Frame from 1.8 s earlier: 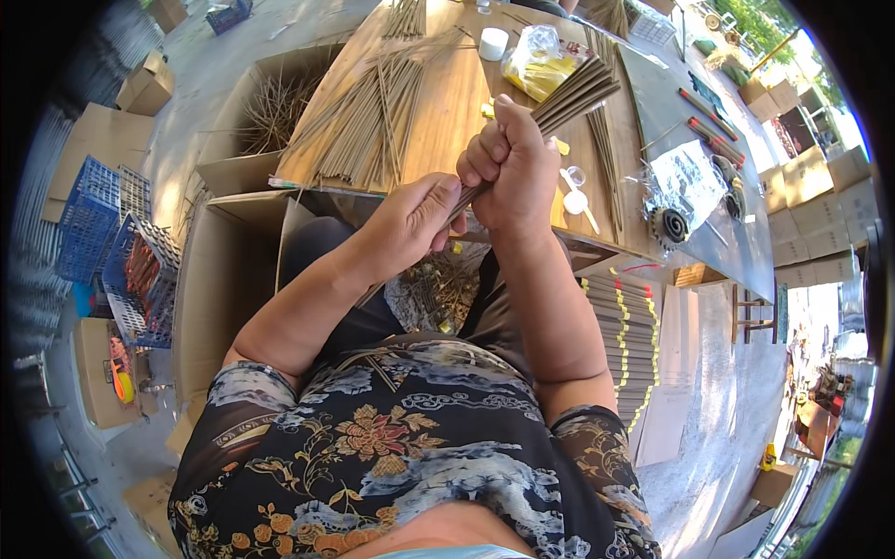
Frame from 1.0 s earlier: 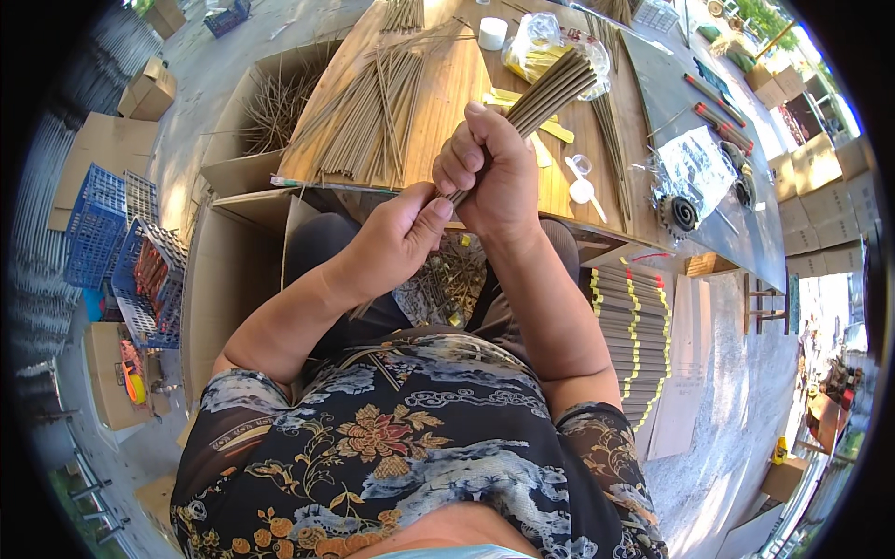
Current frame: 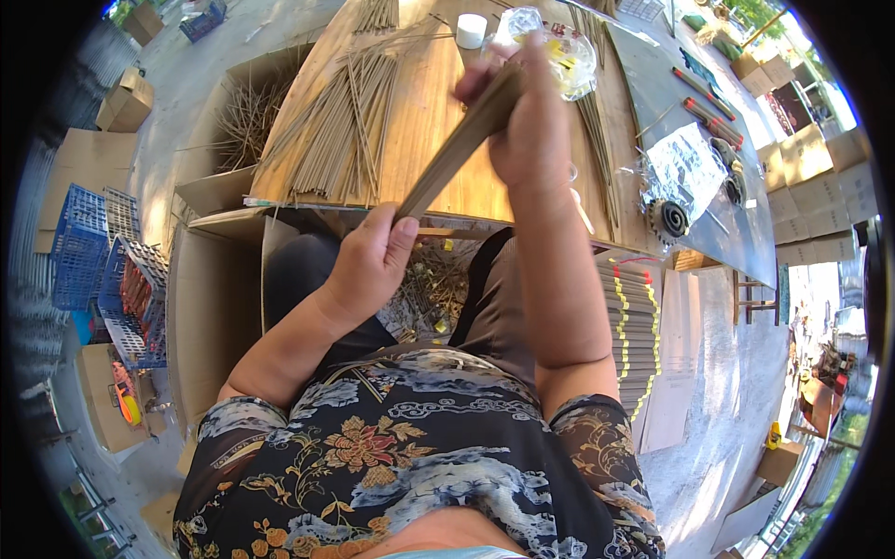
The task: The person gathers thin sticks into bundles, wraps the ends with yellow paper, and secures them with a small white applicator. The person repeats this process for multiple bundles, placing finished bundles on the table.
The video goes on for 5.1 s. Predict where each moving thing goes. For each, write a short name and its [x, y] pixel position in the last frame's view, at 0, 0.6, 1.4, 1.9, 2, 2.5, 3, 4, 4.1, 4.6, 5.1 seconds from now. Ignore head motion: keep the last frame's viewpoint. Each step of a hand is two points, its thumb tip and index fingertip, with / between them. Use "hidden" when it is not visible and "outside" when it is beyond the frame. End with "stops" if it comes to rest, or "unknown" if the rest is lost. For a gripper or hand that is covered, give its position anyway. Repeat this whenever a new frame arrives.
bundle of thin brown sticks: [427, 189] [369, 153] [363, 147] [369, 154] [370, 157] [370, 158] [372, 175] [353, 267] [355, 267] [357, 270] [350, 263]
yellow paper strip: hidden hidden hidden hidden hidden [485, 157] [441, 203] [362, 279] [360, 276] [362, 279] [357, 270]
yellow paper strip: hidden hidden [494, 168] [480, 181] [474, 192] [466, 210] stops
left hand: [414, 223]/[399, 228] [354, 157]/[377, 181] [351, 146]/[371, 174] [359, 153]/[379, 181] [360, 153]/[378, 184] [360, 154]/[379, 187] [368, 169]/[383, 203] [349, 268]/[369, 289] [352, 271]/[373, 290] [346, 275]/[377, 275] [341, 268]/[372, 287]
right hand: [528, 46]/[499, 60] [499, 136]/[511, 137] [502, 124]/[507, 124] [459, 217]/[490, 179] [470, 227]/[485, 190] [499, 169]/[499, 167] [437, 205]/[427, 194] [368, 286]/[373, 287] [366, 285]/[375, 293] [365, 285]/[379, 296] [358, 280]/[369, 295]

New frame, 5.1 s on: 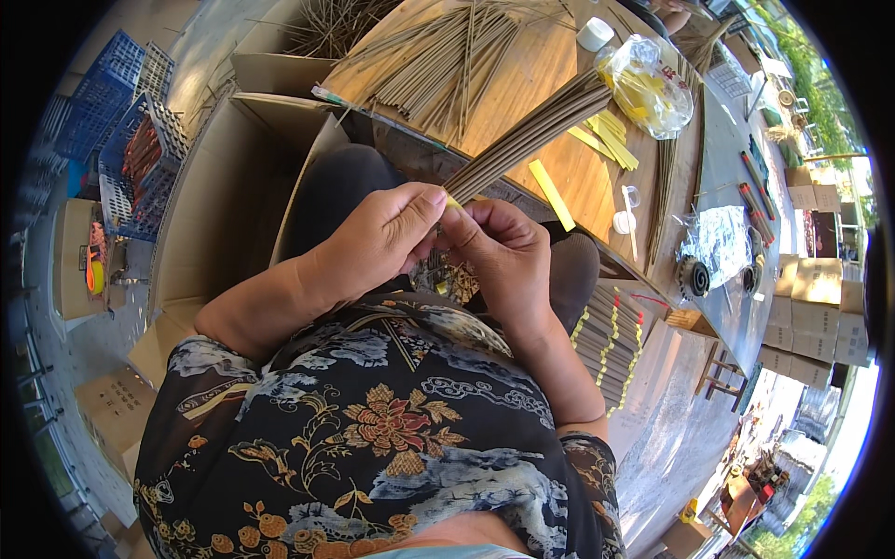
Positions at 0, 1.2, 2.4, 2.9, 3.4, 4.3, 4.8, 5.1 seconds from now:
bundle of thin brown sticks: [447, 193] [461, 201] [477, 247] [484, 231] [494, 224] [500, 206] stops
yellow paper strip: [452, 203] [453, 191] [445, 232] [452, 216] [464, 220] [484, 231] [488, 227] [487, 213]
left hand: [441, 193]/[454, 226] [454, 212]/[460, 184] [466, 242]/[490, 251] [471, 229]/[465, 268] [486, 238]/[498, 219] [463, 229]/[489, 185] [461, 220]/[493, 173] [470, 230]/[497, 179]
right hand: [452, 213]/[450, 233] [463, 229]/[458, 227] [474, 290]/[463, 248] [483, 224]/[486, 212] [493, 216]/[499, 216] [503, 199]/[499, 202] [489, 221]/[501, 191] [489, 229]/[500, 192]

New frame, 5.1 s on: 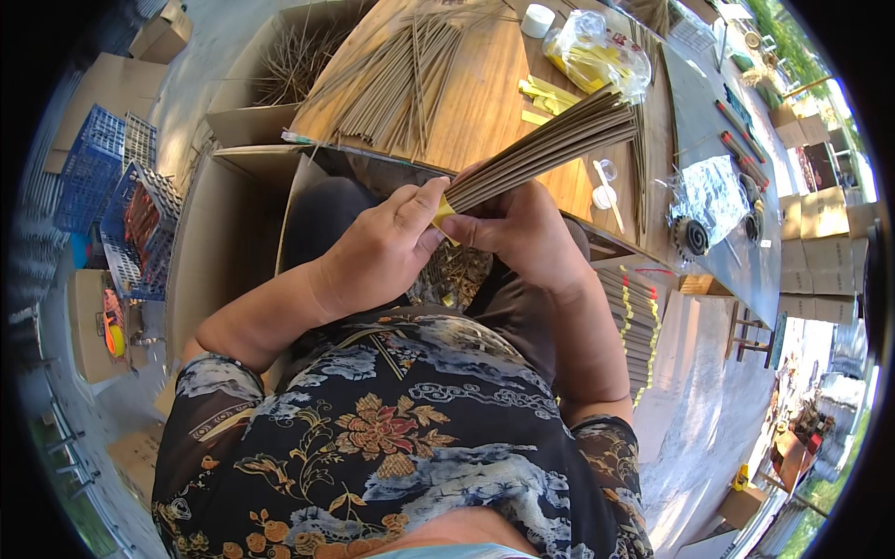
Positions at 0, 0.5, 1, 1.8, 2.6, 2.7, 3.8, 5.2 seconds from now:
bundle of thin brown sticks: [450, 203] [447, 206] [446, 203] [498, 185] [507, 135] [508, 136] [433, 115] [427, 114]
yellow paper strip: [443, 214] [437, 217] [432, 209] [468, 210] [503, 151] [504, 151] [428, 127] [424, 127]
small flat white applicator stick: [610, 197] [610, 197] [610, 197] [610, 197] [603, 193] [604, 195] [455, 155] [456, 153]
left hand: [434, 233]/[445, 180] [440, 250]/[455, 189] [426, 201]/[461, 217] [469, 198]/[476, 208] [498, 135]/[510, 150] [498, 134]/[511, 149] [408, 108]/[460, 121] [394, 104]/[459, 123]
right hand: [446, 228]/[453, 192] [446, 232]/[449, 203] [440, 233]/[464, 175] [548, 82]/[538, 121] [604, 214]/[617, 221] [604, 213]/[616, 220] [482, 225]/[486, 192] [498, 207]/[485, 193]

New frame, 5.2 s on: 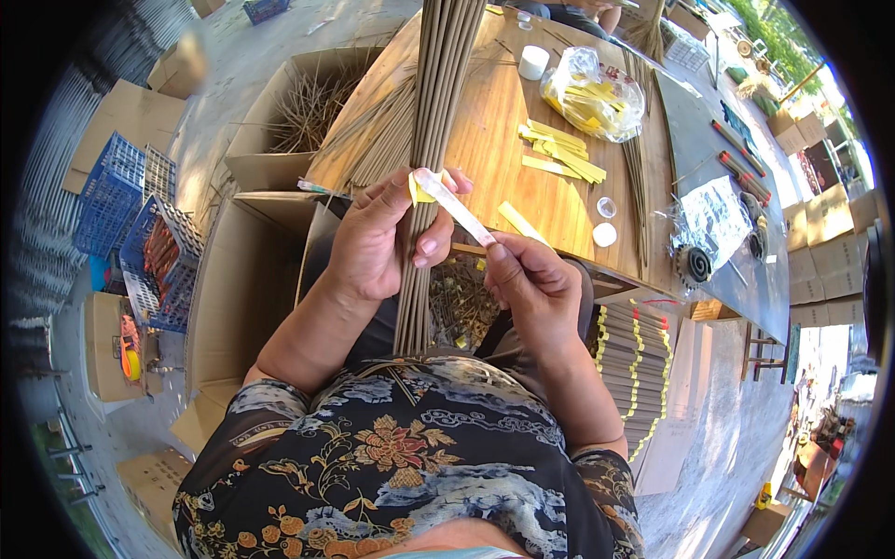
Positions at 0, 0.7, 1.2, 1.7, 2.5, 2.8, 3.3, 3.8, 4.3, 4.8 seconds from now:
bundle of thin brown sticks: [425, 175] [424, 175] [430, 172] [446, 170] [486, 184] [462, 174] [433, 168] [420, 158] [418, 198] [419, 226]
yellow paper strip: [422, 187] [420, 186] [428, 179] [445, 172] [488, 195] [466, 183] [429, 182] [421, 163] hidden hidden
small flat white applicator stick: [454, 207] [458, 205] [464, 216] [585, 202] [610, 233] stops
left hand: [396, 167]/[453, 181] [395, 168]/[452, 183] [402, 161]/[458, 180] [420, 156]/[464, 177] [476, 175]/[504, 199] [474, 187]/[490, 195] [458, 171]/[458, 183] [447, 146]/[416, 117] [399, 107]/[398, 95] [370, 76]/[405, 75]
right hand: [494, 256]/[483, 243] [505, 250]/[509, 219] [509, 255]/[513, 226] [600, 246]/[605, 232] [510, 279]/[516, 238] [414, 293]/[421, 272] [424, 268]/[440, 248] [438, 255]/[454, 242] [394, 220]/[418, 185] [381, 238]/[397, 246]

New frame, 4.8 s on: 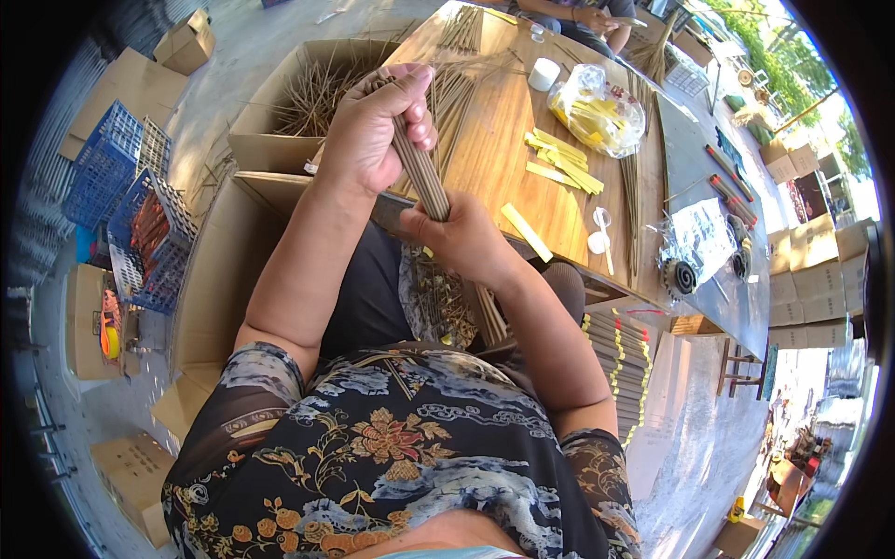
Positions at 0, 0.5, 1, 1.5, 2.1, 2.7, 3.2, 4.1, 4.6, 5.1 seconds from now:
bundle of thin brown sticks: [441, 214] [439, 230] [439, 218] [443, 206] [439, 225] [443, 215] [448, 219] [449, 204] [443, 210] [458, 220]
left hand: [415, 65]/[443, 69] [409, 66]/[439, 69] [431, 79]/[453, 75] [404, 81]/[408, 63] [439, 87]/[457, 84] [435, 88]/[441, 91] [360, 51]/[418, 46] [457, 110]/[434, 91] [471, 137]/[466, 118] [486, 109]/[502, 97]
right hand: [399, 223]/[412, 232] [401, 236]/[409, 248] [400, 228]/[408, 229] [424, 199]/[437, 201] [404, 225]/[421, 226] [417, 214]/[436, 207] [421, 210]/[430, 205] [434, 207]/[449, 187] [424, 221]/[435, 187] [419, 219]/[419, 212]

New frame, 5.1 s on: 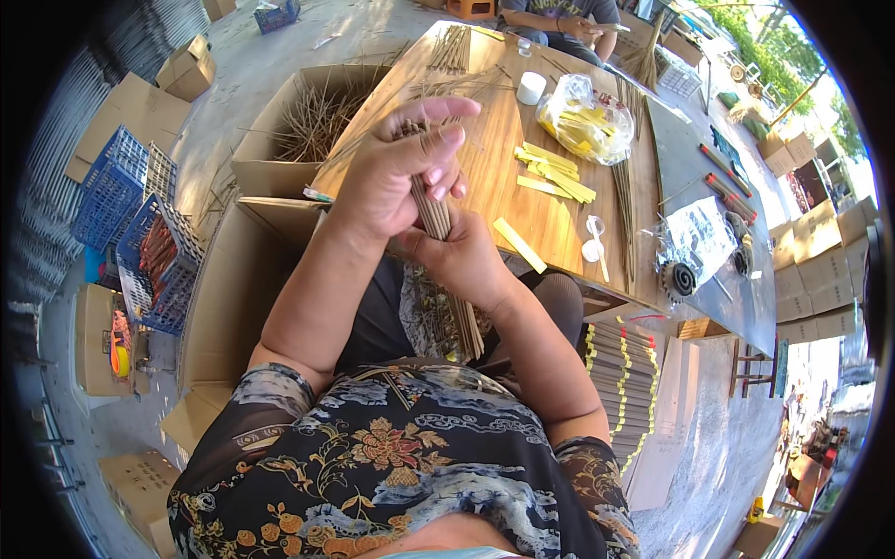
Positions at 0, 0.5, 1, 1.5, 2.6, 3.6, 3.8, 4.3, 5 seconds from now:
bundle of thin brown sticks: [441, 235] [440, 229] [436, 227] [432, 223] [464, 180] [395, 344] [393, 351] [389, 349] [388, 324]
left hand: [454, 127]/[472, 114] [447, 112]/[462, 108] [433, 114]/[438, 114] [412, 99]/[436, 99] [515, 158]/[501, 135] [481, 279]/[489, 296] [470, 265]/[482, 302] [470, 271]/[469, 313] [451, 288]/[436, 301]
right hand: [406, 236]/[407, 229] [413, 227]/[422, 228] [416, 227]/[432, 211] [416, 224]/[432, 204] [422, 240]/[438, 177] [487, 256]/[490, 262] [479, 261]/[478, 268] [480, 251]/[472, 259] [487, 287]/[481, 270]

